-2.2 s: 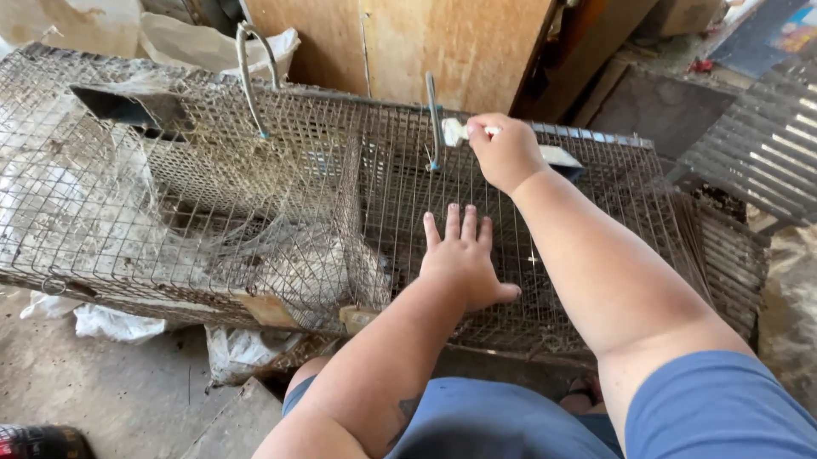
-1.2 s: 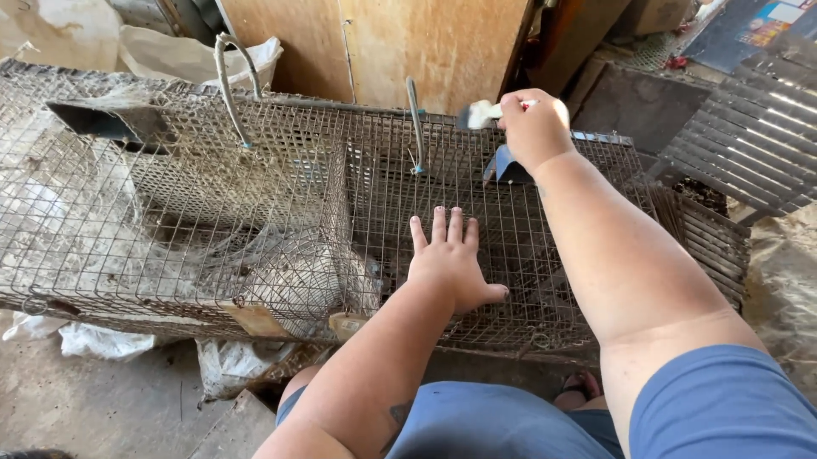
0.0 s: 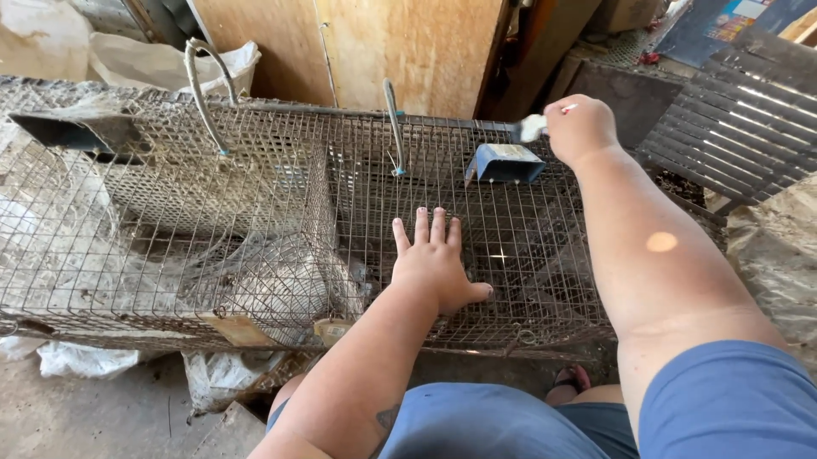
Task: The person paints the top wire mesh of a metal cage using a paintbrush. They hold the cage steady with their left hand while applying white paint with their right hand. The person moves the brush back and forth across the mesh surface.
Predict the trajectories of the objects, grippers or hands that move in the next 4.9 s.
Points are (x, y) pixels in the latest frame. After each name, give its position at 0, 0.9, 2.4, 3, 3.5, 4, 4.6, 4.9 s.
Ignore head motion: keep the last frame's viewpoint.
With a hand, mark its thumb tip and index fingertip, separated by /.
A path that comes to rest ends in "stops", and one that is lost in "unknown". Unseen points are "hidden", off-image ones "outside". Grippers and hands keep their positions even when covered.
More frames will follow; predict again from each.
white-handled paintbrush: (540, 124) (582, 141) (635, 144) (571, 124) (569, 131) (561, 186) (554, 232) (535, 249)
left hand: (496, 288)/(456, 223) (494, 287)/(455, 222) (494, 286)/(456, 217) (495, 286)/(455, 223) (497, 286)/(455, 222) (496, 286)/(457, 222) (501, 287)/(458, 217) (493, 253)/(446, 202)
right hand: (553, 113)/(544, 117) (591, 137)/(584, 141) (655, 138)/(642, 140) (595, 115)/(591, 117) (582, 125)/(575, 124) (583, 189)/(581, 185) (563, 222)/(559, 234) (558, 234)/(554, 240)

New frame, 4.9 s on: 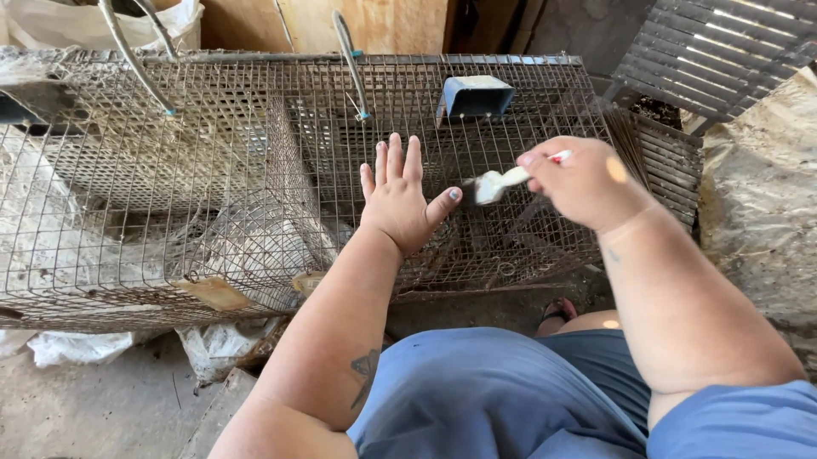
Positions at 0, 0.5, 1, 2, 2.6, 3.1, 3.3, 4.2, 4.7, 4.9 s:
white-handled paintbrush: (506, 180) (497, 180) (473, 185) (492, 174) (494, 176) (500, 173) (495, 164) (438, 143) (421, 119) (423, 117)
left hand: (463, 188)/(413, 143) (468, 196)/(409, 137) (474, 208)/(406, 134) (475, 213)/(417, 141) (456, 256)/(412, 186) (450, 262)/(411, 193) stops
right hand: (527, 160)/(524, 168) (499, 166)/(493, 170) (477, 171)/(474, 171) (494, 217)/(493, 199) (496, 223)/(494, 205) (506, 215)/(505, 196) (508, 178)/(510, 163) (442, 128)/(446, 126) (427, 118)/(430, 115) (424, 121)/(425, 113)

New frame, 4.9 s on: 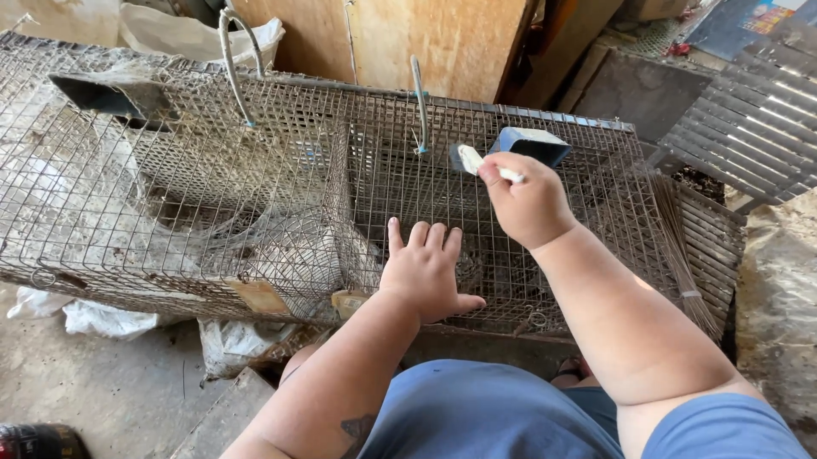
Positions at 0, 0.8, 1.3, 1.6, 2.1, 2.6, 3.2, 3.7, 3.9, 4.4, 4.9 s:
white-handled paintbrush: (480, 164) (472, 182) (480, 180) (482, 172) (477, 176) (467, 192) (480, 182) (477, 200) (470, 213) (463, 207) (464, 209)
left hand: (481, 302)/(456, 231) (479, 303)/(456, 230) (480, 304)/(455, 234) (481, 306)/(457, 235) (479, 303)/(456, 233) (480, 303)/(457, 234) (476, 305)/(453, 241) (474, 295)/(448, 263) stops
right hand: (480, 168)/(483, 161) (474, 188)/(477, 177) (486, 187)/(486, 184) (485, 189)/(489, 177) (477, 192)/(481, 181) (473, 203)/(471, 196) (490, 195)/(489, 189) (485, 209)/(485, 201) (479, 220)/(475, 215) (472, 218)/(469, 210) (472, 216)/(471, 209)

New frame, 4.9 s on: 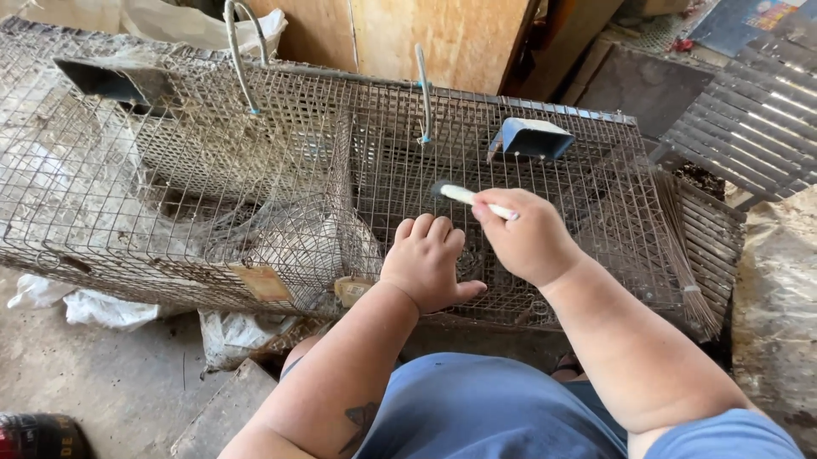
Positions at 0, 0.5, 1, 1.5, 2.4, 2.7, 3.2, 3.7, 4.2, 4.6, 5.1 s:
white-handled paintbrush: (468, 198) (470, 191) (495, 166) (470, 195) (477, 203) (475, 205) (491, 184) (473, 210) (488, 189) (473, 206) (491, 178)
right hand: (477, 205)/(476, 199) (478, 204)/(477, 198) (499, 183)/(498, 176) (475, 199)/(477, 193) (486, 211)/(484, 208) (485, 214)/(482, 209) (494, 201)/(492, 193) (479, 218)/(480, 212) (497, 201)/(495, 199) (480, 214)/(477, 211) (497, 192)/(500, 184)

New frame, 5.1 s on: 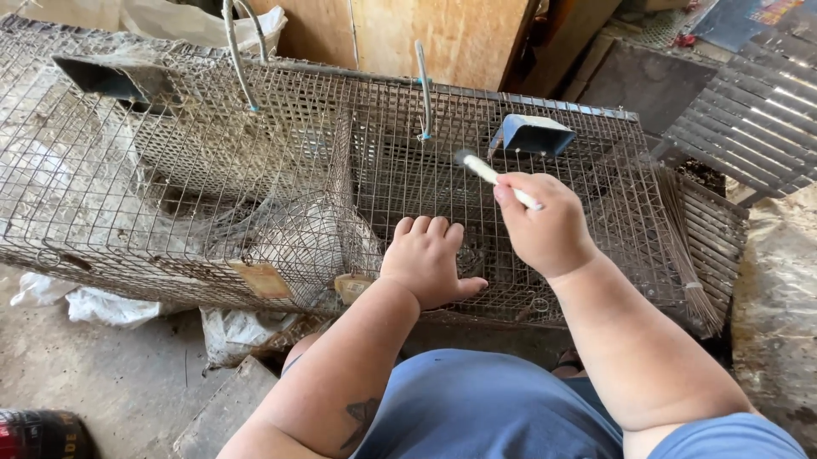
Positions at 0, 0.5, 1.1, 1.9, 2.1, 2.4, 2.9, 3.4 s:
white-handled paintbrush: (492, 176) (471, 202) (472, 206) (482, 187) (480, 191) (473, 194) (461, 181) (472, 125)
right hand: (498, 190)/(500, 182) (478, 208)/(476, 203) (478, 213)/(477, 208) (493, 197)/(493, 193) (488, 199)/(486, 193) (480, 197)/(481, 190) (469, 188)/(465, 182) (480, 132)/(477, 126)

